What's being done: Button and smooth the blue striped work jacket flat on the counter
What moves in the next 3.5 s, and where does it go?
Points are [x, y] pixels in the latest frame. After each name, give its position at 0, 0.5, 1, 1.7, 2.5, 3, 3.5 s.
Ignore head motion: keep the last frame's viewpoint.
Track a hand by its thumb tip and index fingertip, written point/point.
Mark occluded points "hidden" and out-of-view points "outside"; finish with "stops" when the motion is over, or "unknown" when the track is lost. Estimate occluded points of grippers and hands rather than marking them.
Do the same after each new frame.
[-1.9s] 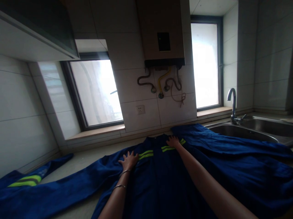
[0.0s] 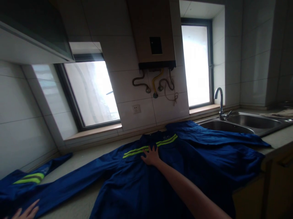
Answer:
right hand: [141, 156]/[144, 150] [141, 157]/[144, 150] [141, 157]/[144, 150] [147, 154]/[142, 152] [141, 151]/[139, 151] [140, 156]/[139, 154] unknown

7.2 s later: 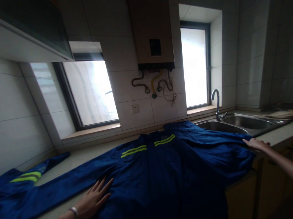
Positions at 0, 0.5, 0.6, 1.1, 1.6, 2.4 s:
left hand: [109, 193]/[111, 179] [108, 193]/[111, 180] [109, 193]/[111, 180] [110, 193]/[111, 180] [109, 193]/[111, 180] [167, 182]/[167, 165]

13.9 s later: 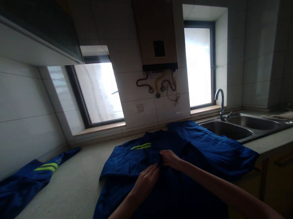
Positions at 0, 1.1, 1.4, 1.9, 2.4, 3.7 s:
blue work jacket with yellow stripes: [159, 178] [158, 182] [158, 183] [158, 183] [158, 185] [159, 177]
left hand: [157, 174]/[162, 169] [133, 149]/[133, 148] [129, 149]/[129, 149] [127, 152]/[128, 150] [128, 154]/[122, 137] [117, 163]/[121, 156]
right hand: [160, 153]/[158, 154] [152, 146]/[151, 143] [149, 145]/[149, 144] [148, 145]/[149, 144] [143, 135]/[143, 134] [194, 162]/[188, 166]

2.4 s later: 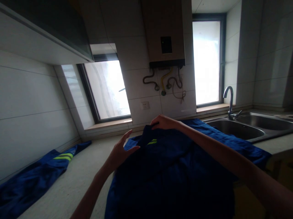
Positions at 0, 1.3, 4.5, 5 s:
blue work jacket with yellow stripes: [167, 176] [165, 171] hidden hidden
left hand: [137, 147]/[132, 132] [126, 156]/[129, 150] unknown
right hand: [152, 130]/[151, 129] [201, 159]/[195, 162] unknown

